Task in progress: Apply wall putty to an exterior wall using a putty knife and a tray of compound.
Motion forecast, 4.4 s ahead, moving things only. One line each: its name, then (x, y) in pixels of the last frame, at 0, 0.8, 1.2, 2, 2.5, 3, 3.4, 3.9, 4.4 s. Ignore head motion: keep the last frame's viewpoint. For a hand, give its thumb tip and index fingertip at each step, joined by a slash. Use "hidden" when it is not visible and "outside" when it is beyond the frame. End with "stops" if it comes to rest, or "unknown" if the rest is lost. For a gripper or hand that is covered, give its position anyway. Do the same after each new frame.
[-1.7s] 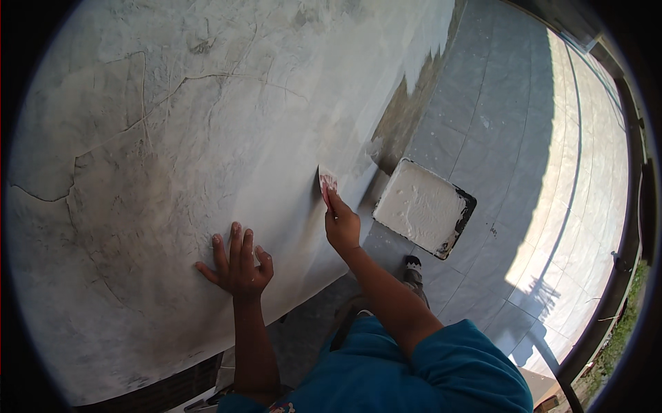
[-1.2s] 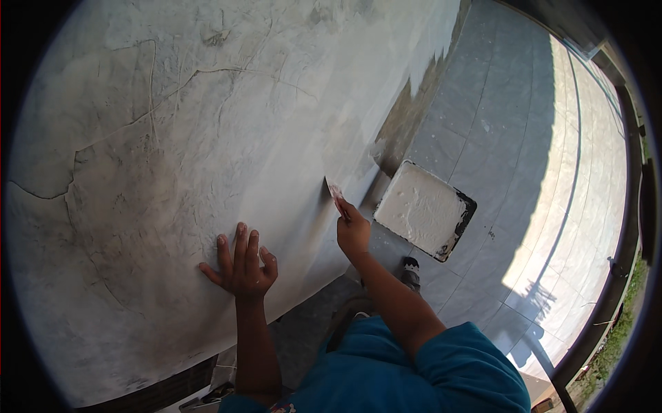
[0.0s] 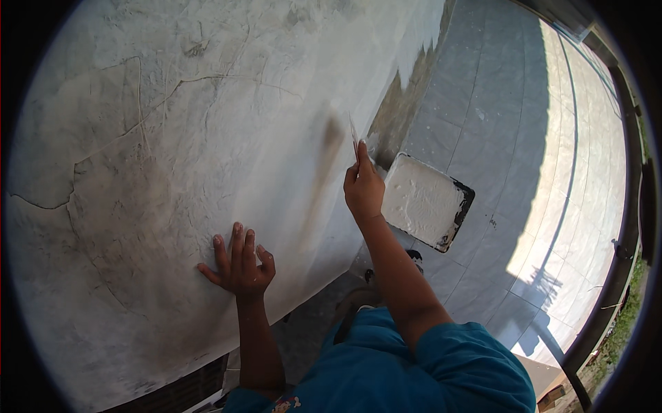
red putty knife: (355, 142) (319, 213) (314, 189) (394, 223) (435, 222) (431, 230) (434, 230) (438, 222) (439, 219)
left hand: (256, 248)/(250, 233) (255, 248)/(249, 234) (257, 248)/(251, 233) (262, 243)/(254, 228) (371, 243)/(364, 234) (394, 241)/(413, 242) (392, 242)/(411, 242) (388, 241)/(408, 241) (387, 240)/(406, 239)
right hand: (348, 171)/(352, 149) (335, 231)/(328, 213) (320, 206)/(317, 186) (400, 241)/(398, 229) (444, 218)/(445, 213) (438, 224)/(438, 220) (442, 226)/(441, 224) (447, 218)/(442, 217) (448, 215)/(447, 214)

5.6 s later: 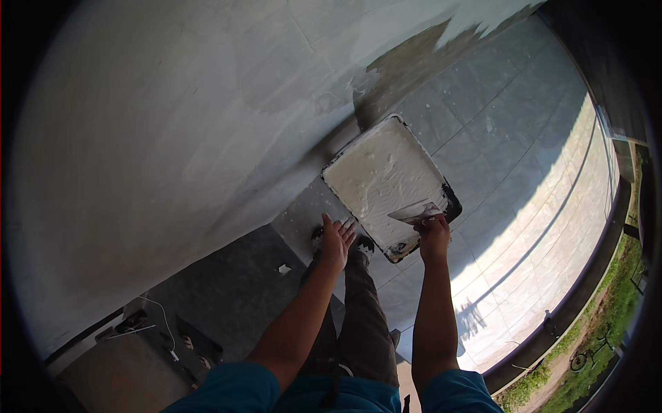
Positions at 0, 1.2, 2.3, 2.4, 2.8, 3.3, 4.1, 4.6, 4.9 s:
red putty knife: (417, 214) (181, 43) outside outside outside (392, 1) (276, 70) (264, 66) outside
right hand: (425, 221)/(423, 217) (185, 100)/(202, 41) (318, 43)/outside (314, 19)/outside (352, 41)/(375, 14) (372, 42)/(386, 17) (278, 118)/(286, 79) (260, 124)/(268, 81) outside

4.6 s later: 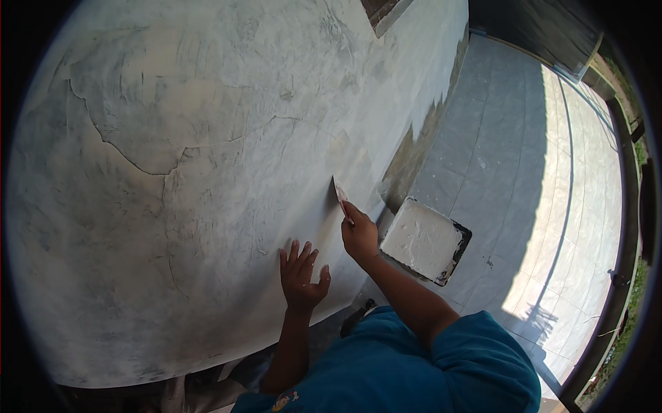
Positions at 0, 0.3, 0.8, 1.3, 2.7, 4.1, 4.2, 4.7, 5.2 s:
red putty knife: (341, 197) (364, 128) (351, 117) (336, 135) (336, 162) (316, 112) (297, 160) (290, 179) (297, 195)
right hand: (347, 220)/(345, 203) (373, 151)/(374, 132) (364, 149)/(366, 127) (336, 164)/(336, 140) (340, 191)/(339, 167) (323, 143)/(318, 118) (303, 187)/(296, 166) (301, 203)/(291, 179) (322, 210)/(306, 190)

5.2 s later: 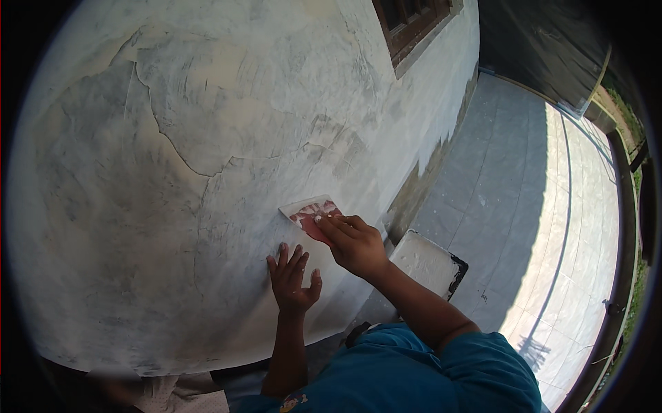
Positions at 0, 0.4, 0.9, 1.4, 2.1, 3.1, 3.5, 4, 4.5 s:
red putty knife: (313, 216) (332, 190) (318, 193) (299, 184) (308, 176) (294, 126) (279, 130) (319, 116) (326, 122)
left hand: (314, 271)/(306, 256) (314, 272)/(306, 256) (314, 274)/(306, 258) (302, 284)/(293, 267) (299, 281)/(288, 263) (303, 281)/(292, 264) (298, 283)/(288, 266) (300, 286)/(289, 268) (306, 285)/(295, 266)
right hand: (334, 232)/(323, 212) (338, 219)/(335, 196) (329, 219)/(321, 198) (309, 208)/(298, 188) (329, 200)/(314, 178) (311, 151)/(297, 125) (303, 172)/(283, 147) (339, 151)/(328, 124) (344, 156)/(334, 131)

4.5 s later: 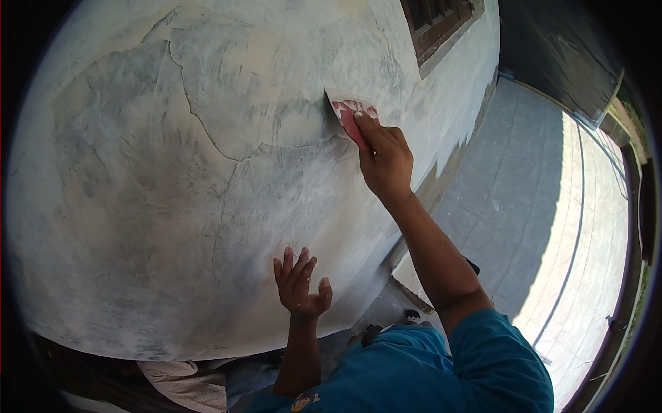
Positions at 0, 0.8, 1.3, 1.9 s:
red putty knife: (353, 117) (330, 174) (311, 184) (293, 194)
left hand: (323, 278)/(313, 259) (321, 278)/(311, 260) (298, 291)/(283, 269) (286, 307)/(276, 284)
right hand: (369, 151)/(361, 126) (354, 194)/(341, 172) (343, 199)/(322, 181) (326, 212)/(310, 192)

